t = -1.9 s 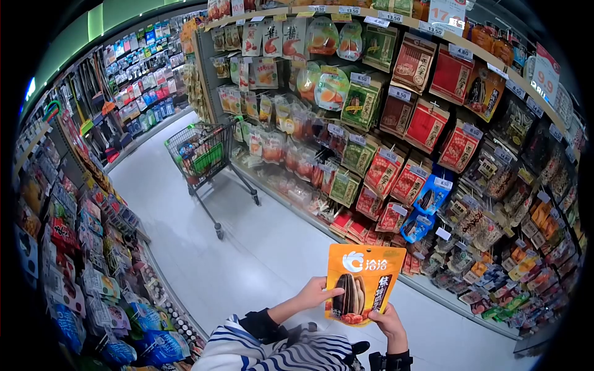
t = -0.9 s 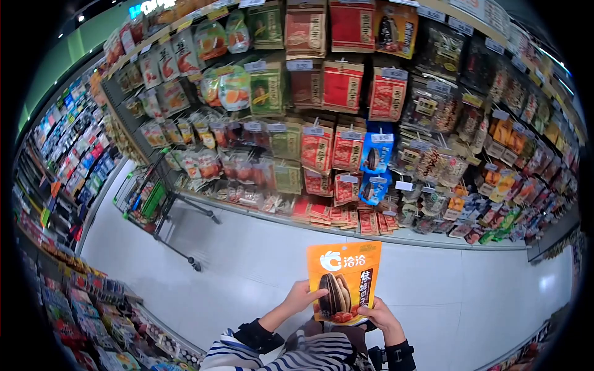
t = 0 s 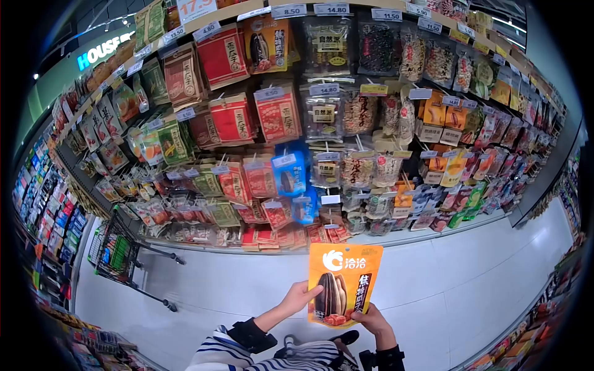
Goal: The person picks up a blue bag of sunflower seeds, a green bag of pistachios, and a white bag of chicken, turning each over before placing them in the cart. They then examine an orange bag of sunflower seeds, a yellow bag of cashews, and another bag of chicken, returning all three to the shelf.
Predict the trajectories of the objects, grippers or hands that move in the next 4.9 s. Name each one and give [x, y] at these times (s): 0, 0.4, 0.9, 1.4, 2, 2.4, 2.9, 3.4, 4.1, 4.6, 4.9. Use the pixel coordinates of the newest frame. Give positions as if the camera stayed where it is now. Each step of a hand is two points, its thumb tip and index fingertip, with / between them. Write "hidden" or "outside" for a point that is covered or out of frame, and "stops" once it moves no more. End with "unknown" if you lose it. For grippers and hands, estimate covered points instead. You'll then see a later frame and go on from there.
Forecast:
orange bag of sunflower seeds: [343, 284] [367, 267] [332, 226] [269, 192] [250, 172] [278, 144] [256, 82] [250, 55] [250, 48] [258, 48] [259, 46]
left hand: [321, 288]/[325, 286] [352, 277]/[352, 279] [308, 253]/[313, 246] [246, 224]/[249, 214] [238, 202]/[240, 197] [263, 172]/[265, 166] [244, 118]/[248, 113] [244, 82]/[248, 80] [236, 69]/[232, 59] [247, 29]/[241, 22] [244, 16]/[253, 18]
right hand: [352, 315]/[349, 307] [377, 296]/[373, 292] [335, 259]/[333, 254] [271, 224]/[273, 218] [257, 197]/[257, 194] [285, 170]/[284, 162] [269, 66]/[268, 68] [262, 27]/[265, 28] [265, 21]/[269, 19] [271, 21]/[272, 19] [270, 14]/[270, 13]

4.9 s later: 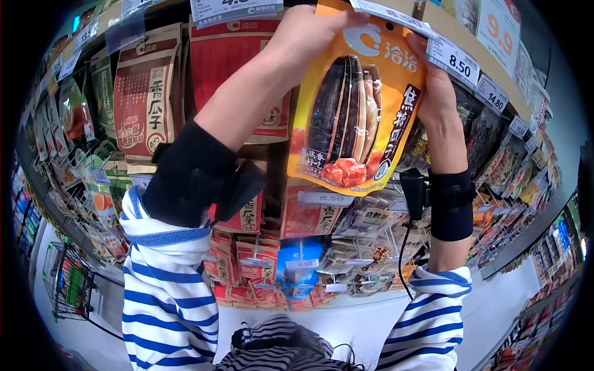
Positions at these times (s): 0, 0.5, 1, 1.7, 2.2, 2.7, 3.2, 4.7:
orange bag of sunflower seeds: [358, 102] [352, 104] [349, 104] [352, 88] [350, 86] [354, 93] [350, 97] [350, 97]
left hand: [365, 7]/[368, 23] outside/[365, 19] [343, 7]/[355, 19] [313, 73]/[309, 67] [305, 94]/[301, 91] [307, 100]/[307, 96] [286, 101]/[273, 69] [242, 284]/[222, 264]
right hand: [414, 40]/[404, 33] [419, 36]/[405, 28] [413, 37]/[400, 31] [386, 91]/[383, 87] [380, 97]/[377, 91] [392, 104]/[385, 96] [446, 126]/[427, 113] [346, 261]/[331, 258]

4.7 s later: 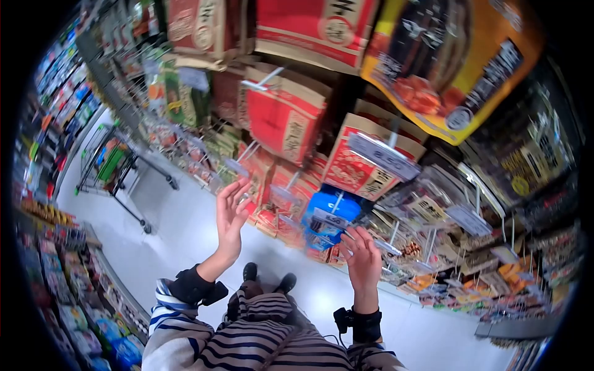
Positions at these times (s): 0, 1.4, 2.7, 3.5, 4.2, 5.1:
left hand: [247, 211]/[237, 182] [96, 307]/[95, 300] [51, 255]/[52, 253] [41, 221]/[42, 220] [48, 179]/[50, 177] [61, 150]/[63, 149]
right hand: [373, 241]/[359, 229] [128, 255]/[125, 252] [66, 207]/[66, 209] [55, 190]/[55, 191] [63, 164]/[63, 164] [75, 163]/[76, 162]

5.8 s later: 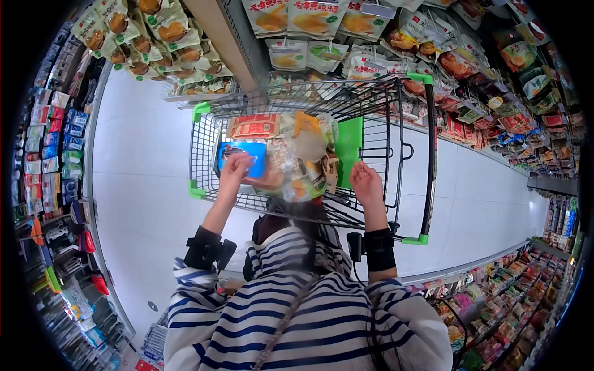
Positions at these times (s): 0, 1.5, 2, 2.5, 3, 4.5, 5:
yellow bag of cashews: [311, 137] [308, 140] [299, 100] [278, 110] [279, 116] [202, 145] [216, 145]
left hand: [246, 161]/[248, 155] [301, 149]/[297, 151] [272, 149]/[269, 124] [253, 155]/[250, 130] [256, 159]/[256, 134] [198, 172]/[186, 158] [209, 171]/[198, 155]
right hand: [367, 166]/[360, 162] [361, 177]/[356, 174] [313, 142]/[322, 122] [291, 151]/[300, 132] [298, 149]/[294, 144] [345, 156]/[340, 152] [343, 160]/[337, 159]

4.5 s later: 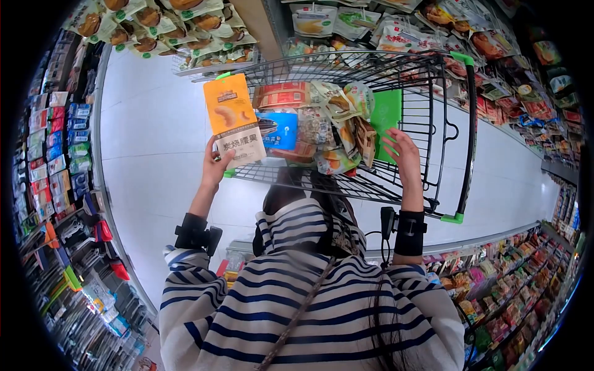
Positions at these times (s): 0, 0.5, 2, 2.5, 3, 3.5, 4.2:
yellow bag of cashews: [234, 121] [249, 120] [305, 128] [303, 128] [304, 134] [307, 134] [309, 135]
left hand: [233, 152]/[216, 137] [245, 149]/[229, 132] [294, 146]/[287, 127] [293, 144]/[287, 127] [300, 129]/[290, 120] [333, 141]/[322, 126] [335, 96]/[336, 86]
right hand: [399, 135]/[392, 130] [397, 139]/[388, 136] [377, 176]/[372, 171] [376, 177]/[370, 172] [392, 186]/[386, 180] [420, 209]/[413, 203] [392, 148]/[385, 143]

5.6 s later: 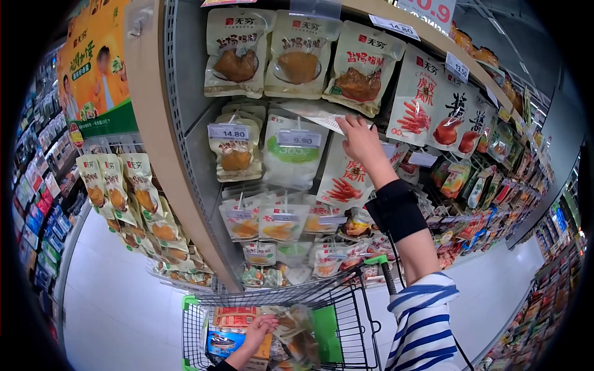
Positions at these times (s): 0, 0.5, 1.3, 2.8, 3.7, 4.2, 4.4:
white bag of braised poultry leg: [321, 116] [321, 110] [350, 116] [445, 364] [490, 345] [492, 295] [487, 283]
left hand: [269, 322]/[272, 317] [260, 327]/[263, 322] [263, 331]/[266, 326] outside [480, 363]/[478, 361] [492, 310]/[489, 308] [488, 297]/[484, 297]
right hand: [352, 140]/[343, 119] [365, 128]/[355, 112] [420, 138]/[410, 115] outside outside [505, 318]/[496, 314] [503, 301]/[496, 298]

